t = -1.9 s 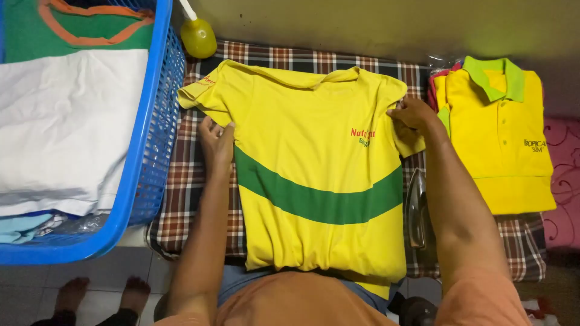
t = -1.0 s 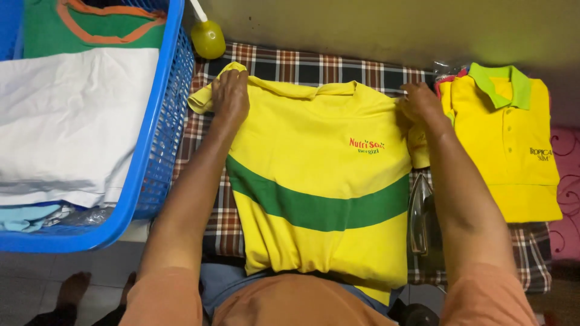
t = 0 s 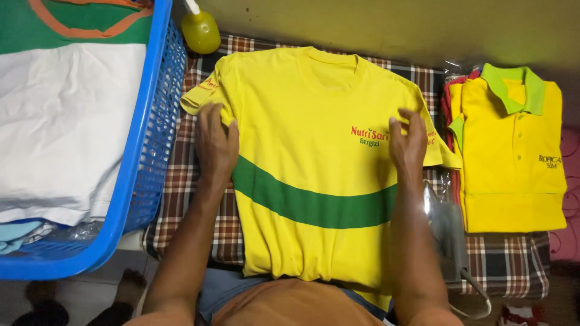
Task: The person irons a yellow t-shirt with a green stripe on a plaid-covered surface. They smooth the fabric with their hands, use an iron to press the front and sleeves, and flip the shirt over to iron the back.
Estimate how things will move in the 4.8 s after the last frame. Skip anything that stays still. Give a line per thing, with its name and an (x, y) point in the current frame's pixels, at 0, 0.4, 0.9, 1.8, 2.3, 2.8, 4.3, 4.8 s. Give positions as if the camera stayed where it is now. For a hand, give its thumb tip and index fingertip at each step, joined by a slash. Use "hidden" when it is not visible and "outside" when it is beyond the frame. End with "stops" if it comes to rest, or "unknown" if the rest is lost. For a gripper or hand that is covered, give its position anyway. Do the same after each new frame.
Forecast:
yellow t-shirt with green stripe: (317, 168) (320, 168) (323, 174) (322, 170) (324, 173) (323, 173) (320, 185) (320, 185)
grey clothes iron: (444, 231) (444, 231) (444, 231) (444, 231) (444, 231) (444, 231) (439, 234) (444, 248)
left hand: (233, 122)/(221, 105) (257, 220)/(239, 202) (234, 215)/(232, 215) (232, 112)/(218, 99) (221, 114)/(215, 103) (221, 115)/(215, 104) unknown
right hand: (395, 121)/(401, 111) (381, 247)/(385, 237) (385, 278)/(392, 263) (429, 232)/(430, 215) (435, 163)/(452, 150) (489, 141)/(495, 143) (452, 241)/(465, 230) (460, 257)/(463, 246)

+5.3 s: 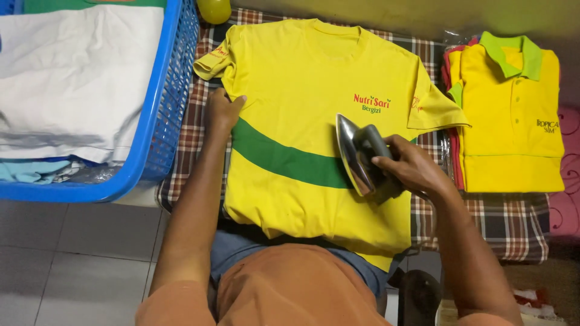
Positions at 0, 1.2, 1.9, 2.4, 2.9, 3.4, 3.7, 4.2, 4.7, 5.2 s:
grey clothes iron: (366, 158) (297, 113) (279, 111) (281, 114) (284, 104) (286, 82) (280, 68) (293, 55) (288, 86) (292, 128)
left hand: (248, 100)/(233, 98) (231, 91)/(227, 97) (230, 93)/(229, 98) (226, 92)/(227, 98) (227, 92)/(227, 99) (227, 92)/(227, 100) (227, 92)/(228, 100) (226, 91)/(227, 100) (227, 92)/(227, 98) (233, 93)/(227, 85)
right hand: (377, 164)/(381, 150) (288, 99)/(298, 96) (267, 99)/(277, 93) (267, 100)/(277, 97) (273, 86)/(283, 82) (276, 60)/(286, 58) (270, 41)/(280, 45) (283, 28)/(294, 30) (277, 66)/(285, 61) (287, 118)/(289, 107)

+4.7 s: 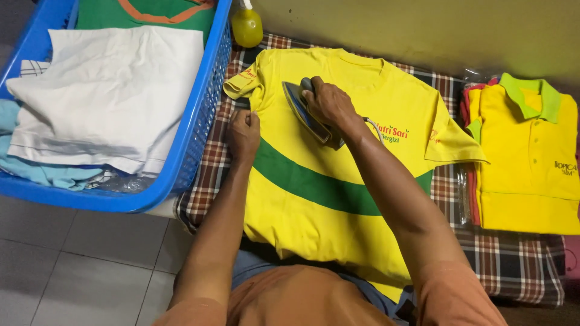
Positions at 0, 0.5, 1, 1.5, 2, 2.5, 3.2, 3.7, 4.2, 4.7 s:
grey clothes iron: (312, 112) (314, 155) (334, 112) (342, 102) (380, 155) (403, 121) (420, 118) (420, 127) (414, 166) (412, 181)
left hand: (253, 114)/(252, 119) (258, 115)/(254, 108) (297, 126)/(286, 107) (295, 127)/(287, 107) (295, 127)/(286, 107) (295, 127)/(286, 108) (294, 127)/(285, 108) (294, 127)/(285, 108) (264, 149)/(250, 131) (258, 145)/(251, 141)
right hand: (304, 94)/(311, 89) (312, 145)/(313, 134) (332, 92)/(339, 85) (338, 80)/(347, 76) (384, 138)/(391, 127) (407, 100)/(417, 96) (426, 95)/(435, 97) (429, 104)/(437, 105) (423, 150)/(430, 143) (419, 167)/(426, 156)

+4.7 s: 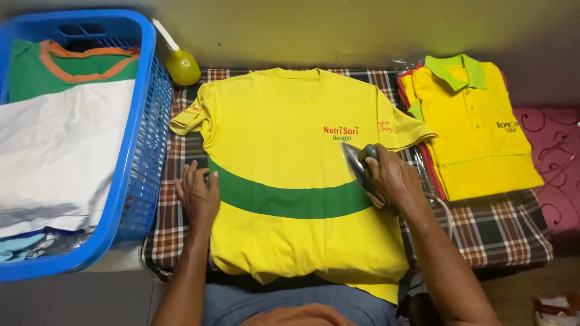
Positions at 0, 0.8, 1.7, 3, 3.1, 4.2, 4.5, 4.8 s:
grey clothes iron: (368, 174) (355, 172) (301, 166) (276, 170) (269, 161) (258, 169) (292, 176) (330, 173)
left hand: (216, 174)/(209, 172) (210, 174)/(208, 174) (212, 158)/(203, 147) (215, 180)/(206, 171) (214, 181)/(209, 174) (212, 178)/(209, 175) (246, 158)/(242, 147) (271, 147)/(259, 130)
right hand: (370, 158)/(375, 147) (352, 162)/(357, 150) (297, 162)/(295, 148) (266, 169)/(269, 158) (258, 153)/(264, 145) (247, 164)/(250, 155) (285, 172)/(288, 162) (325, 162)/(329, 152)

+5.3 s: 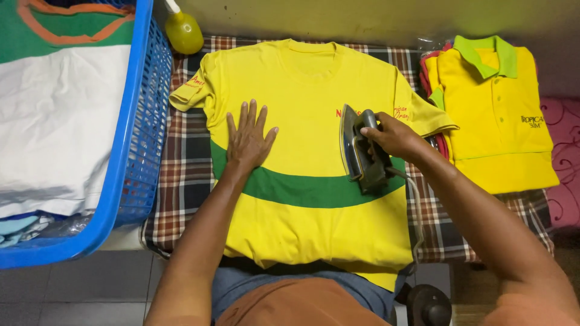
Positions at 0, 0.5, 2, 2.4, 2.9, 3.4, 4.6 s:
grey clothes iron: (364, 149) (374, 103) (385, 110) (383, 100) (379, 100) (376, 114) (388, 102)
left hand: (277, 129)/(265, 109) (276, 130)/(265, 109) (275, 130)/(263, 110) (274, 129)/(263, 110) (273, 130)/(261, 110) (245, 118)/(234, 99) (244, 116)/(234, 99)
right hand: (364, 132)/(368, 122) (380, 72)/(385, 71) (394, 84)/(399, 77) (391, 72)/(394, 66) (385, 72)/(388, 65) (383, 87)/(385, 80) (396, 72)/(397, 67)

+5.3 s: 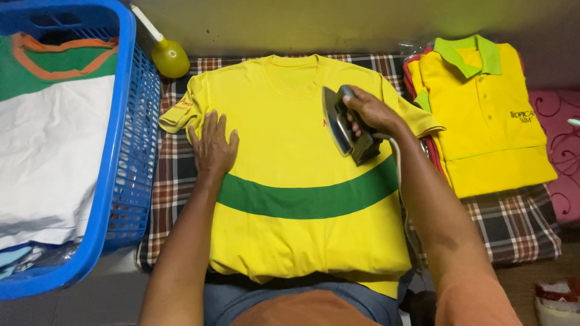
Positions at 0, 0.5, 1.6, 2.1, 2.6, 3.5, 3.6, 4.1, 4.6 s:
yellow t-shirt with green stripe: (304, 168) (300, 167) (302, 166) (297, 167) (270, 172) (256, 170) (256, 172) (259, 172) (264, 174)
grey clothes iron: (350, 124) (363, 189) (429, 205) stops
left hand: (235, 132)/(224, 116) (234, 132)/(225, 118) (213, 125)/(211, 121) (182, 120)/(180, 111) (153, 132)/(142, 130) (275, 172)/(264, 152) (276, 171)/(265, 153) (276, 172)/(266, 152) (247, 99)/(229, 79)
right hand: (348, 99)/(346, 89) (367, 175)/(364, 158) (381, 254)/(389, 235) (384, 264)/(404, 244) (356, 263)/(361, 240) (341, 153)/(355, 142) (338, 154)/(351, 144) (424, 95)/(431, 86) (395, 103)/(398, 98)

